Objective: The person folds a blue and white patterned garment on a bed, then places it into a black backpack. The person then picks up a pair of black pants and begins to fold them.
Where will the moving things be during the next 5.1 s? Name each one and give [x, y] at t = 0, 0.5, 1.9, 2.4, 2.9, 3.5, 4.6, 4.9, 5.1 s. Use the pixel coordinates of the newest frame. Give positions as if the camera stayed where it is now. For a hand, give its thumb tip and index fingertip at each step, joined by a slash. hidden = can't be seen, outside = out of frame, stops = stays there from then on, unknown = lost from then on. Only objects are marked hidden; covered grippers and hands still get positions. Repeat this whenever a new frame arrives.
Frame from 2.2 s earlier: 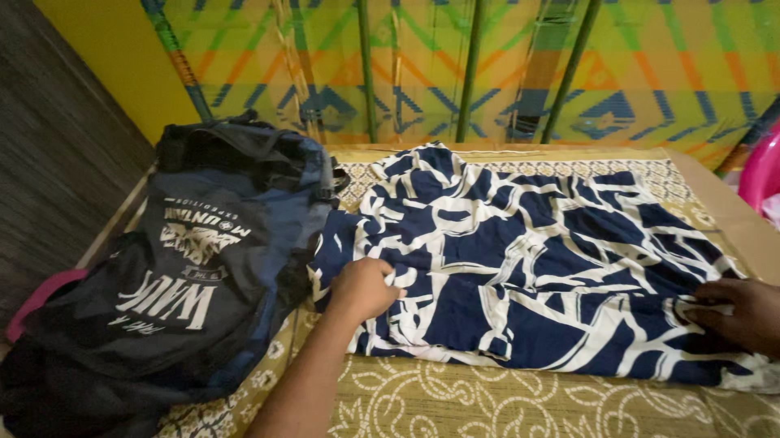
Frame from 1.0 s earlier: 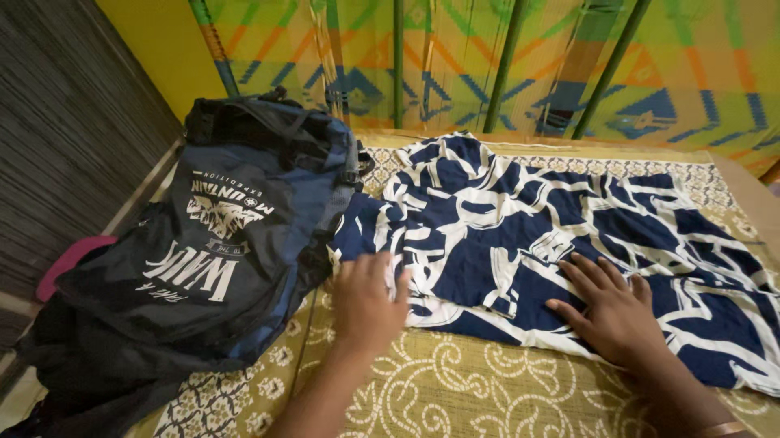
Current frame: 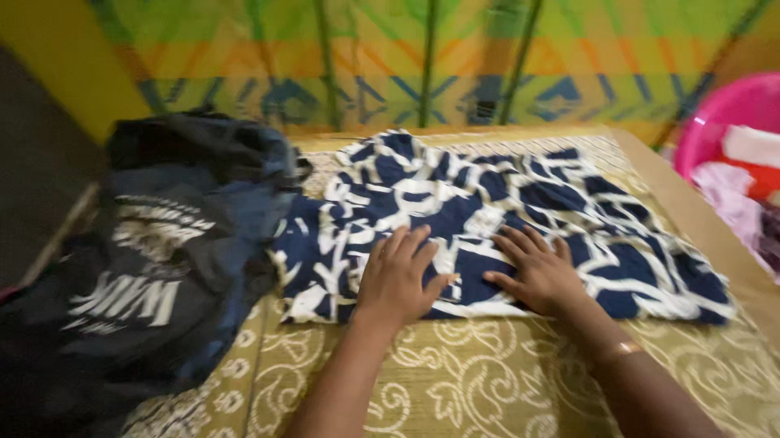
blue and white patterned garment: [487, 237] [487, 237] [487, 237] [487, 237] [487, 237] [476, 236] [469, 328] [485, 317] [476, 308]
left hand: [451, 274]/[431, 243] [444, 282]/[427, 238] [404, 195]/[391, 181] [420, 215]/[402, 204] [420, 316]/[428, 277] [378, 300]/[385, 280] [404, 353]/[401, 324] [408, 223]/[417, 211] [414, 209]/[421, 194]
right hand: [488, 279]/[499, 239] [535, 277]/[537, 236] [534, 185]/[531, 173] [525, 194]/[542, 172] [574, 299]/[549, 262] [640, 305]/[628, 279] [708, 393]/[682, 365] [660, 229]/[644, 217] [639, 225]/[623, 193]

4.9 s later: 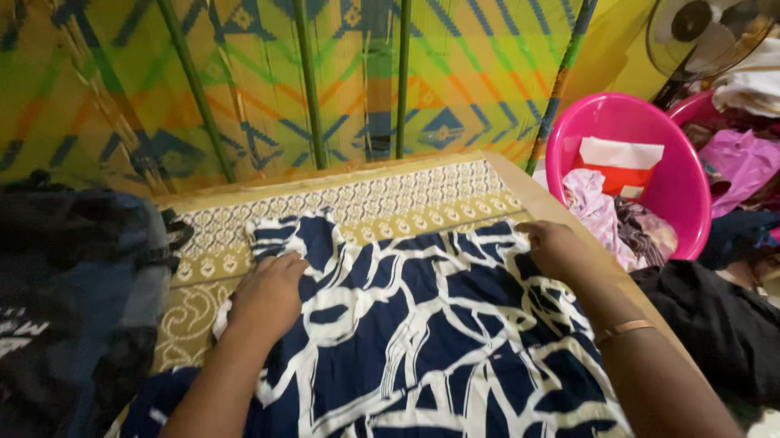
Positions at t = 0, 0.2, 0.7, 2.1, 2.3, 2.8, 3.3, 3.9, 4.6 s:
blue and white patterned garment: [396, 359] [389, 348] [384, 338] [413, 394] [418, 395] [418, 389] [410, 387] [393, 381] [399, 400]
left hand: [297, 277]/[307, 261] [307, 258]/[313, 239] [334, 249]/[338, 239] [252, 391]/[228, 387] [256, 333]/[211, 331] [198, 370]/[179, 351] [225, 364]/[215, 350] [208, 345]/[191, 321] outside
right hand: [533, 234]/[519, 224] [518, 231]/[500, 204] [484, 244]/[470, 223] [577, 288]/[574, 277] [504, 295]/[497, 276] [478, 291]/[483, 277] [511, 273]/[531, 285] [509, 271]/[518, 259] outside/[304, 430]

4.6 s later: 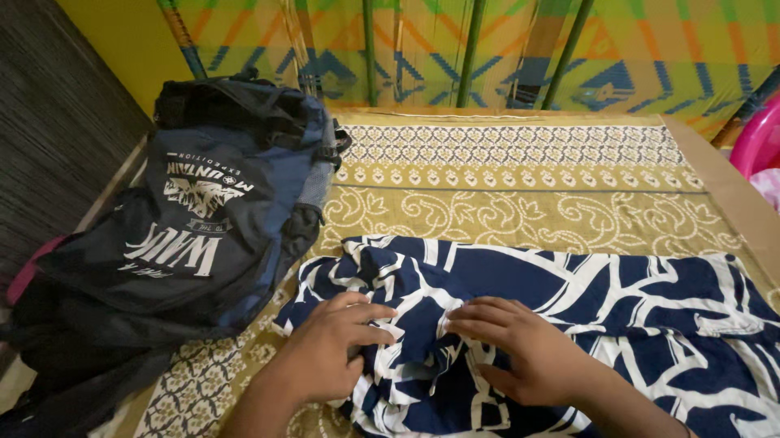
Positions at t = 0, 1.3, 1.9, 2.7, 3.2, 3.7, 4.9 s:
left hand: [357, 363]/[391, 343] [373, 392]/[394, 374] [373, 279]/[367, 270] [407, 282]/[391, 250] [467, 338]/[455, 274] [448, 337]/[444, 277] [458, 323]/[435, 266]
right hand: [477, 372]/[442, 327] [506, 388]/[468, 361] [475, 279]/[479, 249] [537, 283]/[544, 253] [580, 319]/[588, 274] [586, 315]/[597, 273] [595, 311]/[615, 266]

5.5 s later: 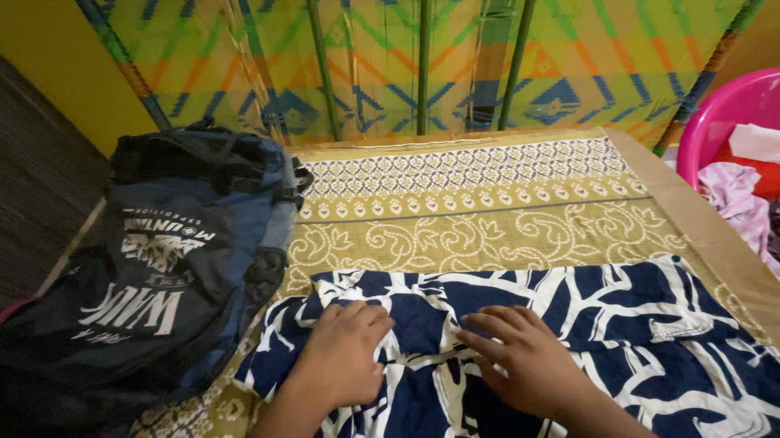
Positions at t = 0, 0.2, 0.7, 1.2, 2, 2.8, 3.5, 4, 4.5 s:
blue and white patterned garment: [506, 353] [512, 358] [486, 363] [488, 364] [489, 367] [498, 361] [492, 367] [499, 372] [513, 354]
left hand: [377, 364]/[389, 327] [370, 343]/[370, 332] [361, 411]/[367, 398] [377, 398]/[364, 385] [340, 333]/[330, 300] [439, 426]/[461, 356] [410, 327]/[386, 285] [378, 390]/[362, 340] [368, 345]/[361, 299]
right hand: [476, 362]/[459, 331] [462, 346]/[448, 324] [481, 391]/[468, 373] [480, 410]/[479, 385] [586, 294]/[603, 275] [741, 364]/[736, 347] [656, 305]/[719, 294] [664, 322]/[689, 309] [670, 283]/[684, 272]

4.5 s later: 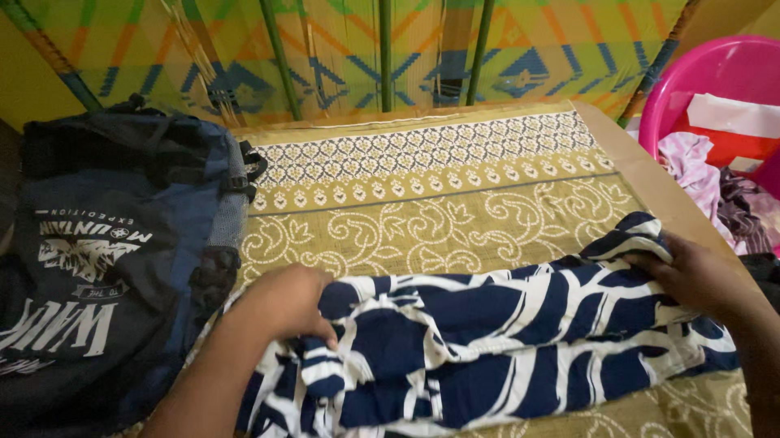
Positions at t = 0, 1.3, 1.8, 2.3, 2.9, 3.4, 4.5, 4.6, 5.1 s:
blue and white patterned garment: [481, 347] [448, 281] [453, 268] [455, 277] [455, 277] [458, 276] [468, 268] stops
left hand: [329, 348]/[320, 298] [417, 260]/[393, 226] [413, 260]/[390, 222] [417, 258]/[395, 222] [422, 257]/[392, 225] [397, 247]/[388, 232] [261, 255]/[254, 264] [264, 257]/[261, 264] [253, 244]/[220, 245]
right hand: [632, 260]/[644, 248] [588, 188]/[592, 195] [510, 219]/[514, 193] [589, 215]/[614, 189] [609, 215]/[624, 210] [410, 258]/[420, 223] [410, 261]/[421, 229] stops

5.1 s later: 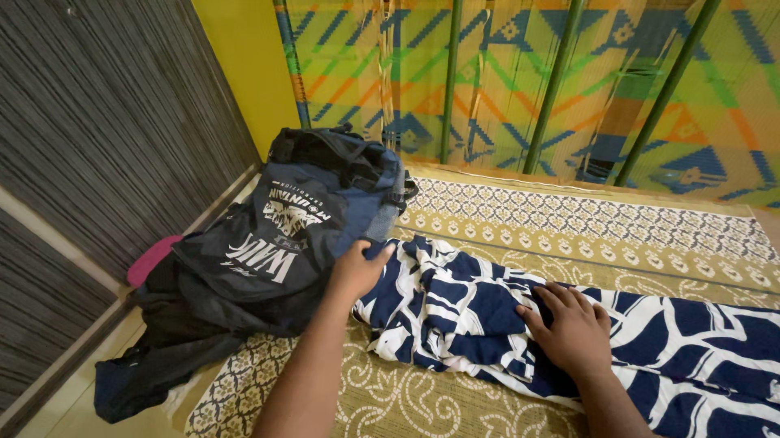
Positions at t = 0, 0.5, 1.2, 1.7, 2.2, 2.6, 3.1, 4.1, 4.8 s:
blue and white patterned garment: [579, 341] [585, 348] [576, 344] [576, 343] [579, 346] [580, 345] [586, 357] [559, 345] [559, 345]
left hand: [392, 251]/[366, 245] [405, 233]/[395, 226] [420, 262]/[414, 249] [421, 264]/[415, 253] [418, 257]/[414, 245] [445, 263]/[453, 251] [419, 242]/[417, 239] [515, 314]/[491, 274] [509, 310]/[487, 272]

